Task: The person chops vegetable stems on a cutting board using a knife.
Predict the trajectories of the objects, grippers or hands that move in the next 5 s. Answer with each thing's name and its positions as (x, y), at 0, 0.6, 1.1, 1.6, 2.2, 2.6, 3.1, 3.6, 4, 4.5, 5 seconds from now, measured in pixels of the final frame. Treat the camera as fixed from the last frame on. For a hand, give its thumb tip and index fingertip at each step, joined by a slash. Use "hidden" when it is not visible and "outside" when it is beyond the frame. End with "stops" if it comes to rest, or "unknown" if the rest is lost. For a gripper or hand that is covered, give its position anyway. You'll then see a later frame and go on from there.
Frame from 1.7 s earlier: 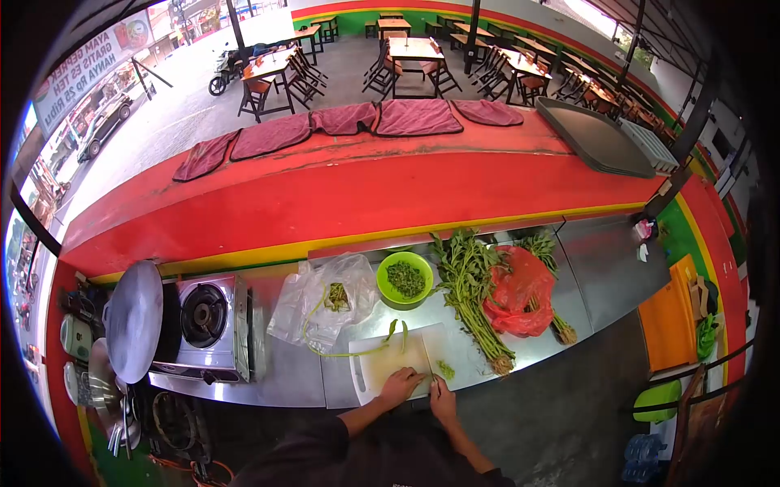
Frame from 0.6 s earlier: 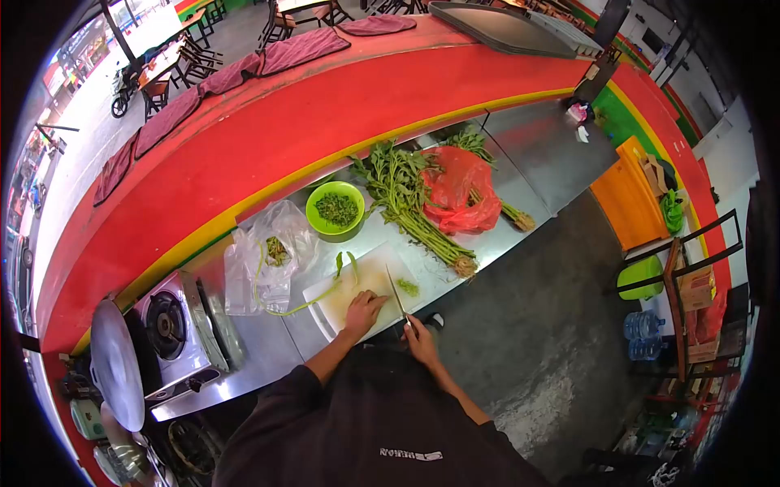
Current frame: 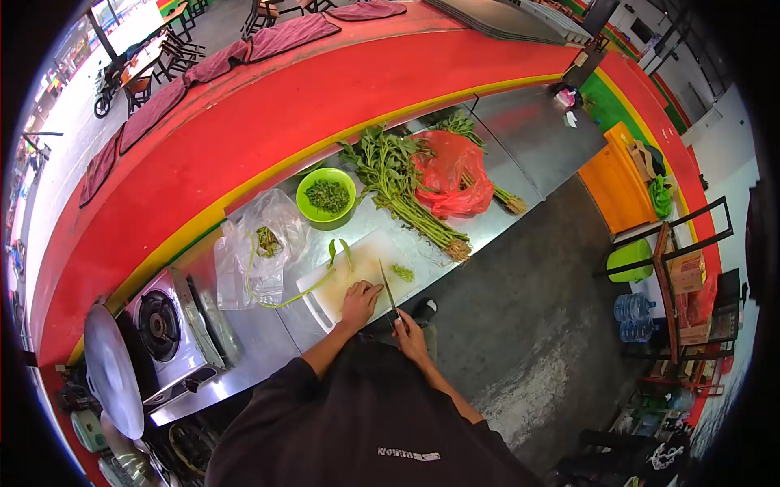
kitchen knife: (389, 290) (388, 294) (385, 287) (379, 271) (377, 269) (378, 271) (379, 274) (380, 279) (374, 272) (385, 274) (377, 257)
left hand: (378, 295)/(382, 287) (376, 295)/(381, 287) (374, 292)/(379, 283) (373, 292)/(378, 283) (374, 291)/(377, 284) (374, 291)/(376, 285) (374, 292)/(375, 286) (374, 291)/(373, 286) (374, 291)/(373, 286) (372, 287)/(372, 284) (370, 270)/(369, 268)
right hand: (396, 320)/(396, 309) (392, 317)/(394, 308) (393, 310)/(393, 300) (385, 292)/(386, 283) (384, 290)/(385, 280) (385, 297)/(386, 289) (387, 301)/(387, 292) (387, 302)/(387, 295) (382, 293)/(382, 284) (397, 294)/(395, 289) (394, 277)/(390, 272)

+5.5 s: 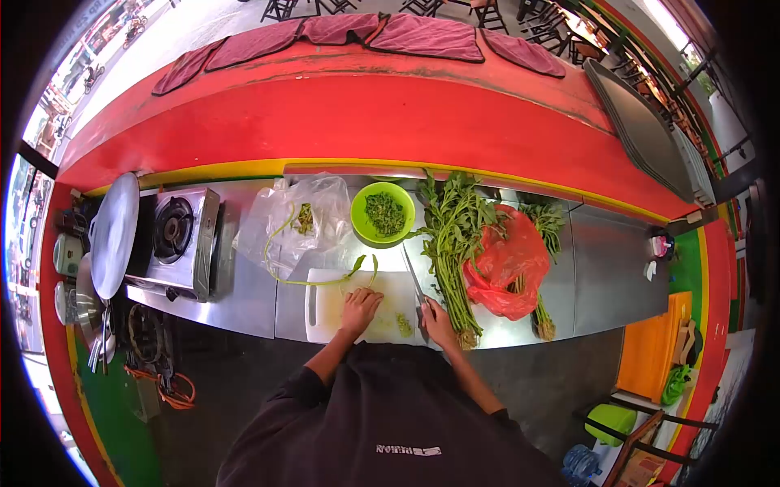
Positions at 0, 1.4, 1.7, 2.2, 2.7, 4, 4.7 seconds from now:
kitchen knife: (414, 279) (400, 282) (400, 282) (394, 292) (393, 292) (405, 282) (401, 290)
white cutting board: (363, 306) (361, 289) (361, 290) (361, 290) (361, 290) (362, 281) (362, 280)
left hand: (381, 300)/(381, 297) (381, 282)/(380, 278) (380, 284)/(382, 278) (376, 294)/(382, 285) (380, 296)/(384, 287) (389, 306)/(387, 282) (379, 294)/(383, 284)
right hand: (423, 305)/(423, 297) (408, 311)/(409, 301) (407, 312)/(408, 302) (407, 323)/(405, 309) (404, 321)/(404, 307) (406, 309)/(412, 298) (406, 318)/(409, 308)

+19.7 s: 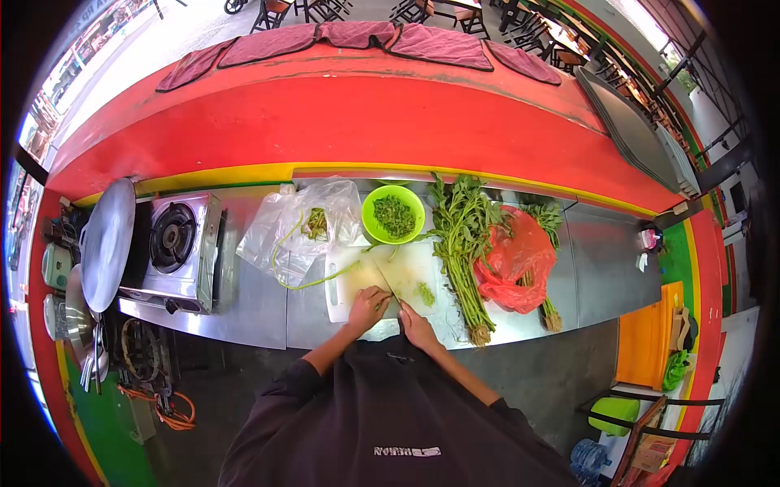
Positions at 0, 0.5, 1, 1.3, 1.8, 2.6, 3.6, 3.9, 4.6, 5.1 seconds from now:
left hand: (389, 300)/(390, 296) (389, 300)/(390, 295) (389, 299)/(390, 295) (389, 299)/(390, 294) (389, 301)/(390, 295) (388, 302)/(389, 297) (388, 303)/(388, 298) (387, 302)/(387, 297) (371, 315)/(379, 302) (368, 312)/(376, 300)

